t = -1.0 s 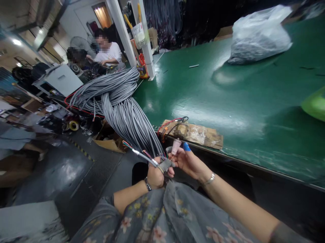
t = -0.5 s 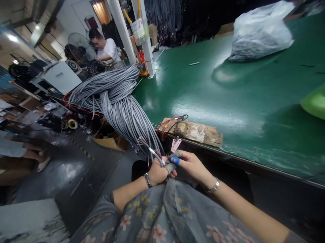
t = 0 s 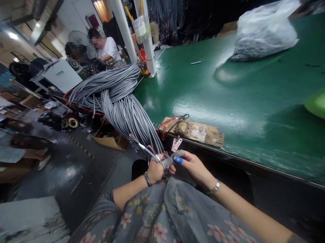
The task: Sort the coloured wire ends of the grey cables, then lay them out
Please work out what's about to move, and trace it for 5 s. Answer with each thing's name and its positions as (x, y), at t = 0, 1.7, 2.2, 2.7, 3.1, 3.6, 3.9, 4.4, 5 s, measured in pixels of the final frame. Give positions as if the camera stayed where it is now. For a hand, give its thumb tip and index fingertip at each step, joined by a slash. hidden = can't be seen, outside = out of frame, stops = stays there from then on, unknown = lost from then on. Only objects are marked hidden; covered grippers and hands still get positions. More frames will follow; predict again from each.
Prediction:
grey cables with coloured wire ends: (156, 159) (156, 157) (156, 156) (156, 157) (156, 160) (153, 163) (153, 162) (155, 160) (167, 165)
left hand: (174, 158)/(173, 166) (175, 158)/(174, 164) (174, 153)/(174, 158) (173, 153)/(173, 160) (173, 157)/(173, 163) (174, 165)/(174, 164) (172, 163)/(173, 159) (176, 160)/(175, 157) (183, 173)/(188, 169)
right hand: (174, 158)/(174, 159) (183, 136)/(173, 145) (182, 139)/(174, 148) (183, 138)/(171, 146) (175, 156)/(179, 161) (174, 153)/(174, 158) (180, 142)/(177, 150) (178, 138)/(171, 143) (188, 152)/(186, 153)

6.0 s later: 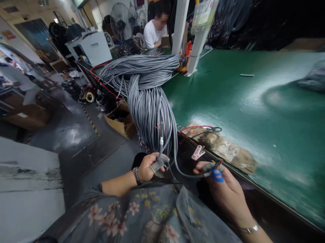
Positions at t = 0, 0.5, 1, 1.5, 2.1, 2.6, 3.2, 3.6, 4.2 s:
grey cables with coloured wire ends: (160, 152) (175, 170) (170, 164) (174, 174) (174, 166) (170, 164) (167, 160) stops
left hand: (163, 161)/(169, 162) (175, 177)/(171, 177) (180, 159)/(179, 167) (196, 183)/(192, 180) (196, 179)/(187, 173) (190, 168)/(181, 172) (184, 159)/(178, 166) (186, 166)/(178, 171) (184, 165)/(176, 169)
right hand: (211, 169)/(201, 168) (187, 170)/(184, 174) (202, 177)/(189, 174) (192, 170)/(182, 161) (185, 166)/(188, 166) (188, 164)/(188, 165) (182, 167)/(182, 170) (187, 164)/(183, 163) (193, 161)/(193, 166)

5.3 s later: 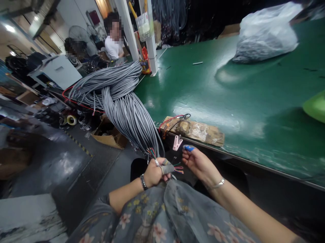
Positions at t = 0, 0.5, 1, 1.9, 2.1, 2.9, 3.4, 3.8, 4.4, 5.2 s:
grey cables with coloured wire ends: (158, 164) (159, 155) (160, 156) (157, 154) (157, 154) (159, 158) (159, 157) (156, 160) (156, 158) (162, 163)
left hand: (178, 166)/(170, 172) (176, 155)/(171, 160) (178, 156)/(172, 162) (175, 156)/(169, 160) (174, 155)/(169, 159) (178, 155)/(172, 161) (179, 155)/(174, 163) (177, 159)/(172, 166) (174, 153)/(170, 159) (183, 167)/(175, 168)
right hand: (182, 145)/(185, 148) (182, 138)/(175, 147) (179, 135)/(174, 139) (176, 135)/(171, 140) (177, 134)/(171, 139) (181, 138)/(176, 146) (177, 134)/(172, 140) (180, 134)/(171, 140) (181, 138)/(173, 140) (170, 160)/(173, 163)

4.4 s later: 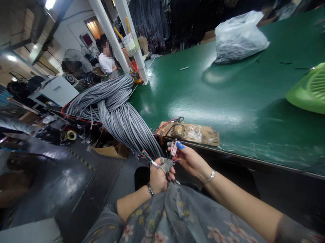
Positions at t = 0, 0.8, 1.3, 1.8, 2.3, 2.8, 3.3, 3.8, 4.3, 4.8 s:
grey cables with coloured wire ends: (156, 165) (163, 171) (160, 168) (156, 168) (156, 168) (156, 168) (156, 168) (155, 167) (153, 166) (157, 161)
left hand: (173, 159)/(171, 165) (184, 172)/(177, 174) (179, 164)/(175, 174) (173, 163)/(172, 170) (174, 166)/(172, 172) (172, 164)/(170, 171) (171, 163)/(171, 171) (169, 161)/(169, 167) (168, 163)/(168, 169) (173, 161)/(172, 167)
right hand: (177, 142)/(171, 146) (170, 167)/(174, 169) (174, 162)/(176, 165) (169, 161)/(174, 164) (169, 160)/(172, 164) (173, 155)/(173, 163) (170, 161)/(173, 165) (170, 162)/(175, 165) (181, 150)/(176, 157) (176, 140)/(170, 149)

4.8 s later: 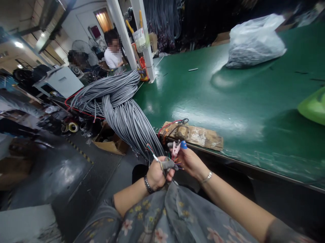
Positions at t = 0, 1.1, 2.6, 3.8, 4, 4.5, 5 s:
right hand: (178, 141)/(172, 149) (179, 144)/(178, 151) (177, 142)/(173, 147) (182, 144)/(172, 151) (174, 159)/(174, 162) (175, 162)/(174, 163) (167, 160)/(170, 163)

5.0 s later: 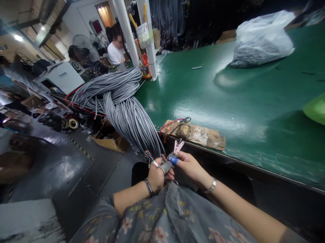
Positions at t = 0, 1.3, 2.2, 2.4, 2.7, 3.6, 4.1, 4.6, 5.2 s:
left hand: (172, 160)/(170, 166) (177, 160)/(175, 167) (178, 157)/(175, 163) (177, 160)/(173, 166) (175, 159)/(171, 164) (176, 164)/(172, 170) stops
right hand: (168, 158)/(171, 161) (186, 140)/(175, 147) (181, 142)/(173, 145) (185, 140)/(174, 145) (182, 143)/(174, 146) (173, 161)/(172, 161) (182, 153)/(183, 154) (172, 161)/(174, 163) (172, 161)/(173, 163)

